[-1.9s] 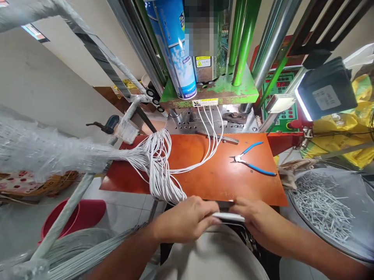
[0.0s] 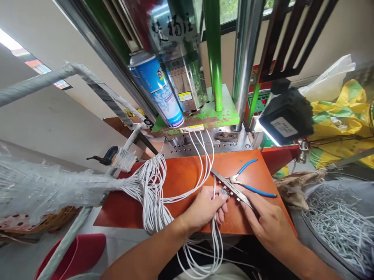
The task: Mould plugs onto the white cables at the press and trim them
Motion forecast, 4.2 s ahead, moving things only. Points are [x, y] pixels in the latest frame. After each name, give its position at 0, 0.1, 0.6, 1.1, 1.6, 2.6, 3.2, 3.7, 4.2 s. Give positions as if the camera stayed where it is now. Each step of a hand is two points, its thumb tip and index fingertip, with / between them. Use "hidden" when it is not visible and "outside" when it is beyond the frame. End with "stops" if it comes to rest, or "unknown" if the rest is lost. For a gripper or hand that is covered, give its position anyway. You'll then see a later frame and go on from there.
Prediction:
bunch of four white cables: [216, 227] [219, 229] [223, 236] [223, 229] [222, 229] [217, 228] [216, 226] [218, 229] [222, 229]
left hand: [233, 193]/[226, 207] [239, 197]/[233, 208] [245, 201]/[238, 209] [237, 194]/[230, 205] [225, 181]/[221, 192] [215, 174]/[215, 181] [219, 186]/[217, 195] [219, 186]/[217, 195] [233, 206]/[232, 212]

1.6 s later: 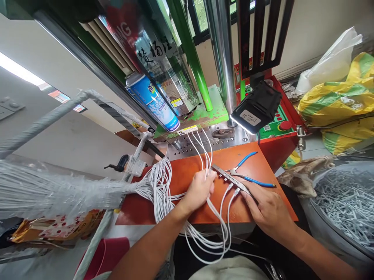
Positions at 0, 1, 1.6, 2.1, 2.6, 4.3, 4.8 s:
bunch of four white cables: [223, 218] [218, 217] [217, 216] [219, 218] [224, 218] [218, 205] [218, 205]
left hand: [221, 174]/[220, 185] [212, 169]/[214, 175] [219, 180]/[217, 188] [219, 180]/[217, 188] [233, 197]/[233, 202] [200, 133]/[203, 139] [197, 132]/[203, 137]
right hand: [245, 193]/[236, 180] [245, 195]/[236, 179] [244, 199]/[233, 182] [244, 197]/[234, 181] [243, 196]/[233, 180] [241, 179]/[231, 163] unknown

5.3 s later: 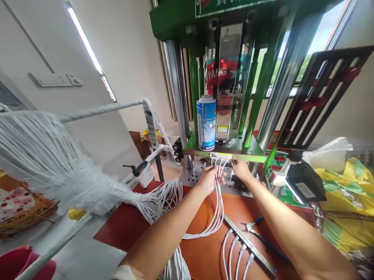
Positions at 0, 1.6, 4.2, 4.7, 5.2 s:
metal plug-holder bar: [248, 243] [240, 236] hidden hidden hidden
metal plug-holder bar: [225, 162] [227, 198] stops
bunch of four white cables: [235, 264] [232, 278] [224, 200] stops
left hand: [221, 162]/[223, 169] outside/[251, 260] unknown
right hand: [226, 158]/[229, 156] [260, 264]/[252, 243] unknown

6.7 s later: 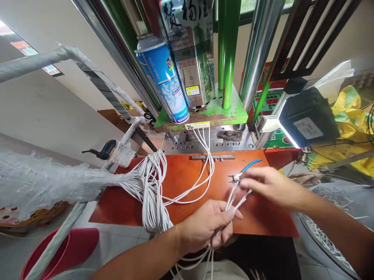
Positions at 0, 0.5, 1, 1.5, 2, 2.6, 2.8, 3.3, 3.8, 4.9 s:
metal plug-holder bar: [213, 157] [213, 158] [239, 187] [238, 187] [235, 187] [236, 187] [238, 187] [237, 188] [237, 187] [234, 191]
bunch of four white cables: [228, 214] [208, 220] [219, 233] [230, 235] [231, 237] [228, 235] [231, 234] [226, 229] [222, 229] [220, 233]
left hand: [240, 213]/[244, 222] [222, 183]/[224, 188] [243, 196]/[231, 204] [248, 200]/[239, 209] [250, 201]/[238, 208] [249, 195]/[235, 204] [247, 192]/[239, 202] [236, 191]/[224, 202] [216, 175]/[211, 186] [229, 204]/[224, 209]
right hand: [236, 184]/[237, 190] [232, 156]/[228, 156] [249, 202]/[241, 188] [251, 201]/[241, 191] [250, 202]/[241, 195] [247, 203]/[240, 191] [249, 204]/[241, 189] [250, 205]/[241, 189] [249, 203]/[242, 187] [246, 209]/[241, 195]

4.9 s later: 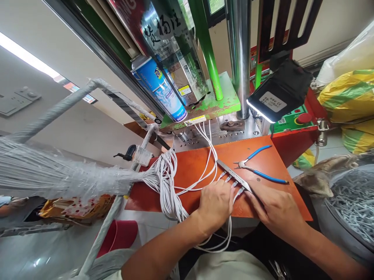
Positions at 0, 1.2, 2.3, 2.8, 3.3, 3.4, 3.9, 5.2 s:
metal plug-holder bar: hidden hidden hidden hidden hidden [206, 117] [214, 146] [215, 145]
bunch of four white cables: [212, 154] [206, 148] [207, 152] [207, 151] [203, 147] [203, 150] [198, 174] [191, 172]
bunch of four white cables: [222, 214] hidden [236, 203] stops
left hand: [233, 190]/[230, 196] [203, 126]/[209, 133] [203, 124]/[210, 132] [204, 127]/[211, 132] [194, 121]/[204, 126] [194, 127]/[206, 132] [192, 165]/[209, 176] [197, 163]/[203, 179]

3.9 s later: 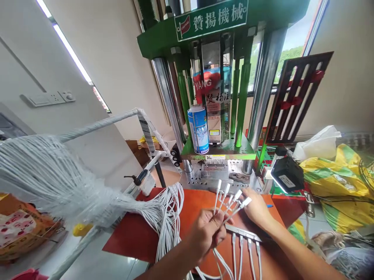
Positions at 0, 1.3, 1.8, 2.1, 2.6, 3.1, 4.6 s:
bunch of four white cables: [219, 220] [220, 215] [222, 221] [219, 216] [224, 199] [227, 199] hidden
left hand: [225, 210]/[231, 225] [227, 209]/[229, 227] [232, 218]/[232, 235] [228, 211]/[226, 224] [224, 201]/[217, 212] [224, 200]/[217, 212] unknown
right hand: [239, 193]/[241, 199] [286, 232]/[282, 213] [260, 203]/[246, 201] [249, 191]/[246, 202] [245, 197]/[236, 196] [249, 195]/[241, 195] [248, 199]/[242, 190]

